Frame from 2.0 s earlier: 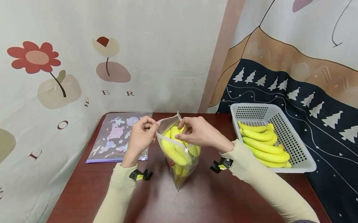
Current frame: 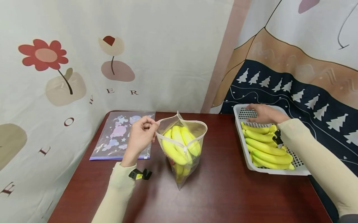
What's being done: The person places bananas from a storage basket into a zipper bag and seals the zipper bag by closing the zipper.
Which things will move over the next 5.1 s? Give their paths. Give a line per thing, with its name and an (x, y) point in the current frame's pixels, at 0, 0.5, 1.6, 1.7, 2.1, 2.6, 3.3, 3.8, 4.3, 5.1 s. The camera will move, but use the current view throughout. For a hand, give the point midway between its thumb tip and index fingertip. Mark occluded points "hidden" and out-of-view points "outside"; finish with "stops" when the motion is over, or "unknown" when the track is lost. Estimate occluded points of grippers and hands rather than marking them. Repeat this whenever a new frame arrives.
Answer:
yellow banana: (256, 129) (256, 129) (253, 130) (254, 130) (251, 127) (253, 120) (248, 106) (240, 103) (220, 106) (189, 122)
right hand: (242, 115) (248, 126) (250, 132) (250, 131) (247, 128) (247, 121) (243, 105) (236, 101) (216, 104) (186, 119)

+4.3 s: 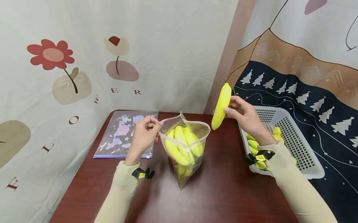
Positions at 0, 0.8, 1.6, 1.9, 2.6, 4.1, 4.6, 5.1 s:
clear zipper bag with pink zip: (183, 152) (183, 153) (183, 153) (183, 153) (182, 155) (195, 150) (197, 154) (198, 153)
yellow banana: (222, 107) (191, 122) (178, 136) (174, 140) (174, 140) hidden hidden hidden
left hand: (156, 125) (156, 125) (159, 125) (157, 125) (168, 127) (163, 150) (167, 141) (168, 132)
right hand: (219, 104) (188, 120) (180, 132) (192, 122) (190, 133) (220, 127) (230, 136) (232, 138)

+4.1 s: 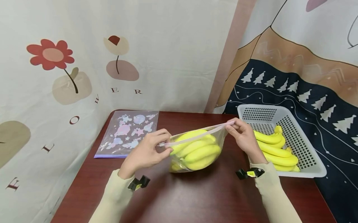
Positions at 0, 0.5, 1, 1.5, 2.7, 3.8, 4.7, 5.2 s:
left hand: (163, 149) (167, 140) (169, 131) (168, 135) (163, 135) (161, 136) (168, 135) (168, 135)
right hand: (221, 126) (231, 135) (233, 137) (236, 135) (200, 127) (160, 133) (170, 135) (175, 137)

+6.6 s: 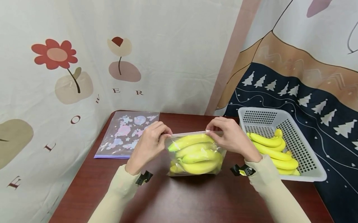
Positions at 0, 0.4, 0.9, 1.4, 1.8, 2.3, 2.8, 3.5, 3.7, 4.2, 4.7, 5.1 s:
clear zipper bag with pink zip: (196, 153) (197, 153) (197, 153) (197, 153) (197, 153) (196, 151) (194, 148) (202, 144) (205, 142) (208, 136) (208, 132) (208, 131)
left hand: (166, 135) (166, 134) (165, 136) (165, 135) (166, 135) (163, 135) (170, 147) (181, 135) (184, 131) (188, 125) (190, 121) (188, 122)
right hand: (202, 133) (209, 134) (219, 133) (227, 133) (225, 132) (210, 150) (207, 150) (217, 137) (220, 133) (212, 133) (212, 127) (213, 126)

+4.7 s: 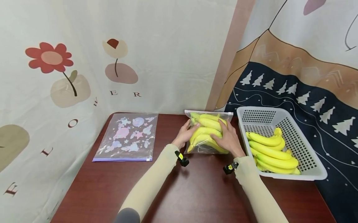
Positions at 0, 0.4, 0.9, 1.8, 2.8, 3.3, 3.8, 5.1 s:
patterned zipper bag with purple zip: (127, 137) (127, 137) (127, 137) (127, 137) (134, 144) (136, 153) (137, 153) (138, 161)
left hand: (189, 121) (187, 123) (177, 125) (135, 129) (134, 142) (136, 147) (133, 144) (152, 165)
right hand: (211, 127) (212, 126) (206, 130) (149, 153) (151, 162) (159, 160) (151, 158) (164, 158)

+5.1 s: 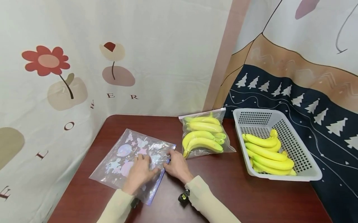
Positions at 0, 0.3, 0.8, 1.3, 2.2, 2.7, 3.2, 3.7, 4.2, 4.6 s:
patterned zipper bag with purple zip: (134, 165) (134, 164) (134, 164) (138, 161) (166, 145) (172, 137) (172, 140) (173, 140) stops
left hand: (148, 168) (155, 178) (154, 175) (154, 163) (160, 137) (139, 132) (143, 134) (139, 133) (148, 129) (152, 128)
right hand: (161, 160) (164, 168) (159, 170) (160, 165) (171, 139) (195, 131) (191, 132) (195, 130) (191, 130) (190, 127)

